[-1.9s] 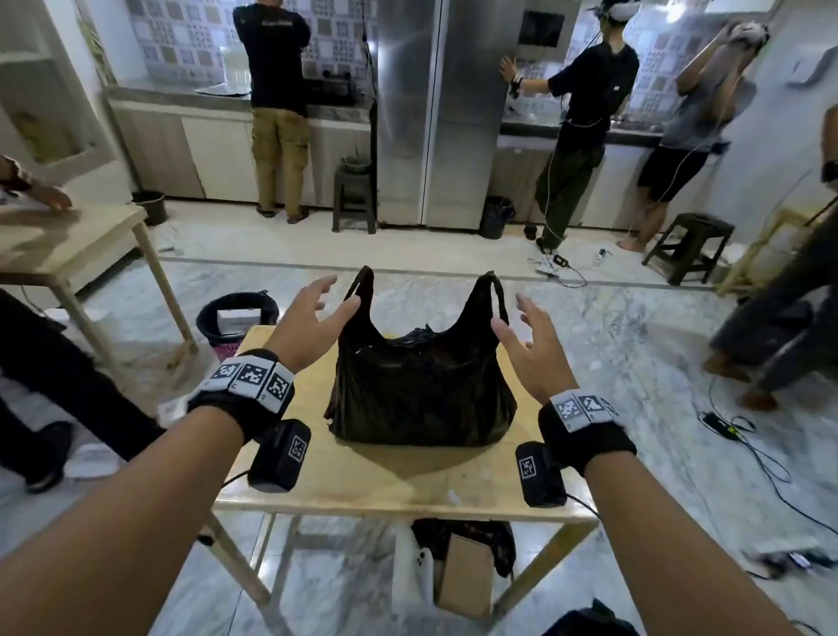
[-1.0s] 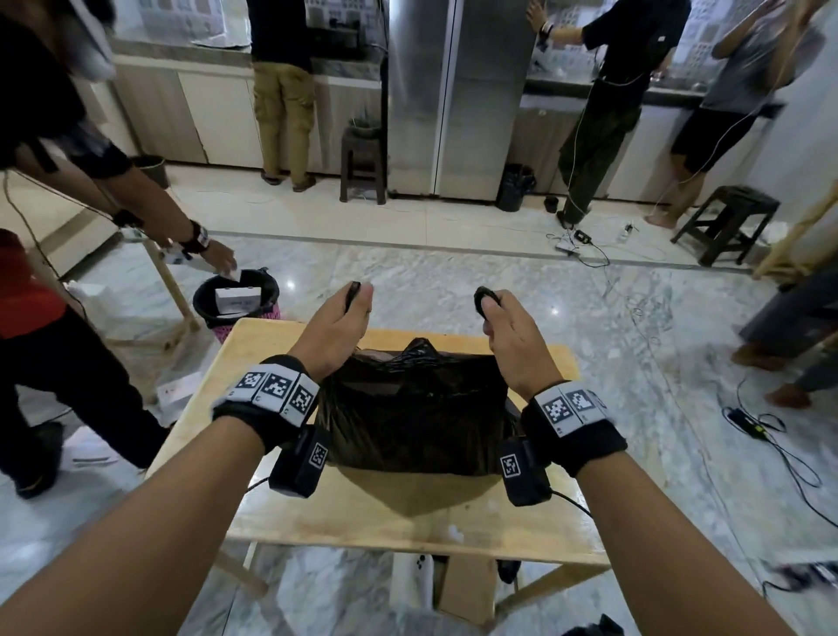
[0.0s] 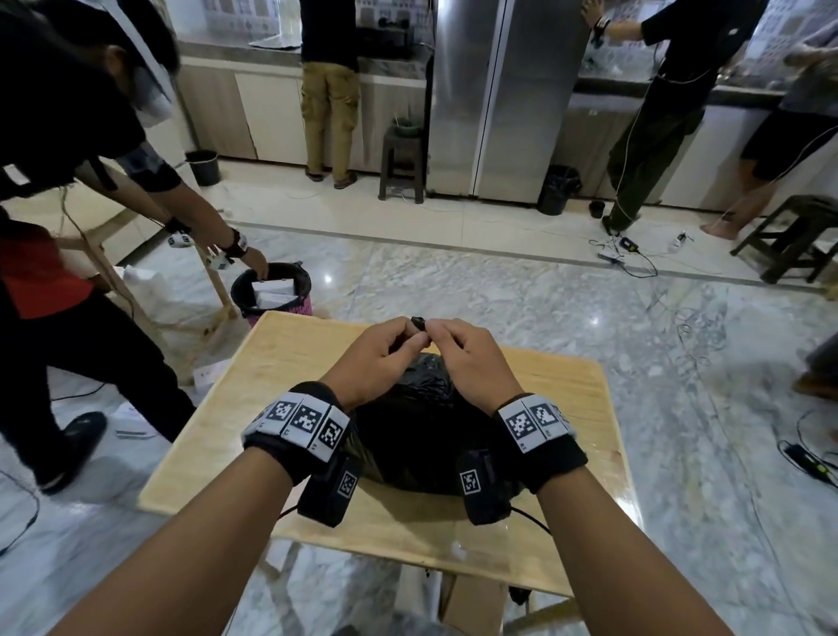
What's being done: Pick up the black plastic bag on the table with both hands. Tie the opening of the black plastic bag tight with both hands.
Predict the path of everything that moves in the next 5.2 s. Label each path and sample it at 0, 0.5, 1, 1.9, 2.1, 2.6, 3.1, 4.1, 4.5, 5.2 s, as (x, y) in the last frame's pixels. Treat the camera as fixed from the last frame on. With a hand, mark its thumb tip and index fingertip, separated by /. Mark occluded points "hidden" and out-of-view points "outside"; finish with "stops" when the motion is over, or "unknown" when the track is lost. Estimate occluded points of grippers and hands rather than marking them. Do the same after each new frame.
black plastic bag: (414, 426) (402, 419) (398, 414) (402, 408) (402, 406) (414, 405) (420, 418) (429, 407) stops
left hand: (425, 334)/(421, 351) (404, 328)/(406, 352) (395, 326)/(399, 343) (398, 313)/(406, 329) (396, 310)/(404, 326) (365, 324)/(367, 337) (377, 348)/(390, 349) (357, 352)/(342, 361) (365, 370)/(373, 370) (398, 365)/(402, 368)
right hand: (429, 321)/(413, 333) (411, 316)/(403, 324) (403, 328)/(414, 354) (409, 321)/(402, 315) (408, 321)/(400, 315) (461, 340)/(455, 341) (467, 367)/(454, 367) (494, 378)/(506, 390) (488, 386)/(493, 393) (485, 389)/(484, 393)

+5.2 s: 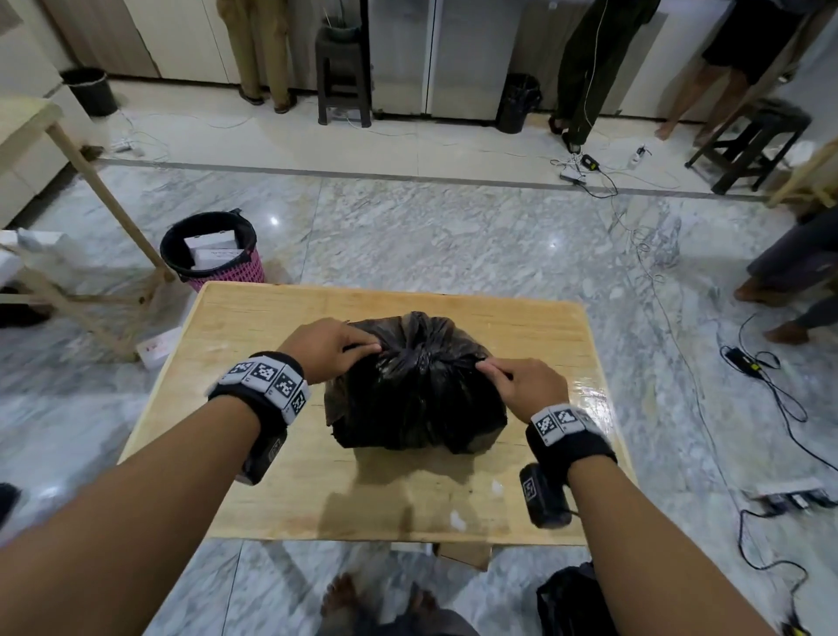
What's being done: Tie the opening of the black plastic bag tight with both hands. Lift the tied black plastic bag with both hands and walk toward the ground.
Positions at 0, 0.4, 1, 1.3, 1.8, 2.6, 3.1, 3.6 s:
black plastic bag: (416, 383) (413, 382) (414, 384) (414, 383) (413, 385) (461, 444) (568, 583) outside
left hand: (376, 347)/(381, 348) (367, 350)/(371, 350) (405, 377)/(395, 355) (415, 379)/(415, 345) (409, 370)/(413, 349) (464, 388)/(474, 375) (615, 535)/(624, 520) outside
right hand: (476, 363)/(474, 364) (477, 363)/(476, 366) (463, 377)/(473, 346) (429, 379)/(433, 352) (428, 369)/(429, 360) (488, 395)/(492, 386) (636, 550)/(639, 542) outside

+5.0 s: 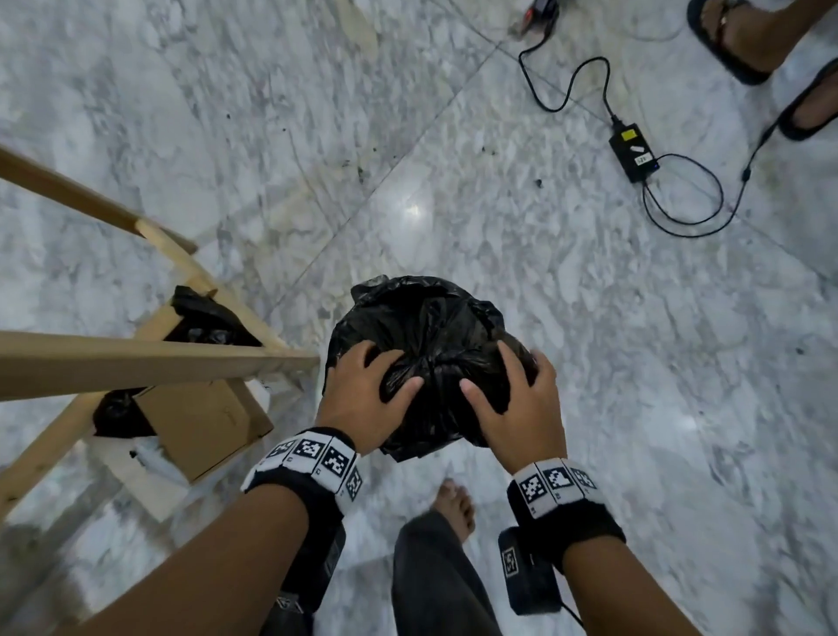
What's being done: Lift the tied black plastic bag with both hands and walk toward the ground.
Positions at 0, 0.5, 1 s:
left hand: (419, 376)/(402, 355) (424, 368)/(407, 339) (418, 374)/(380, 350)

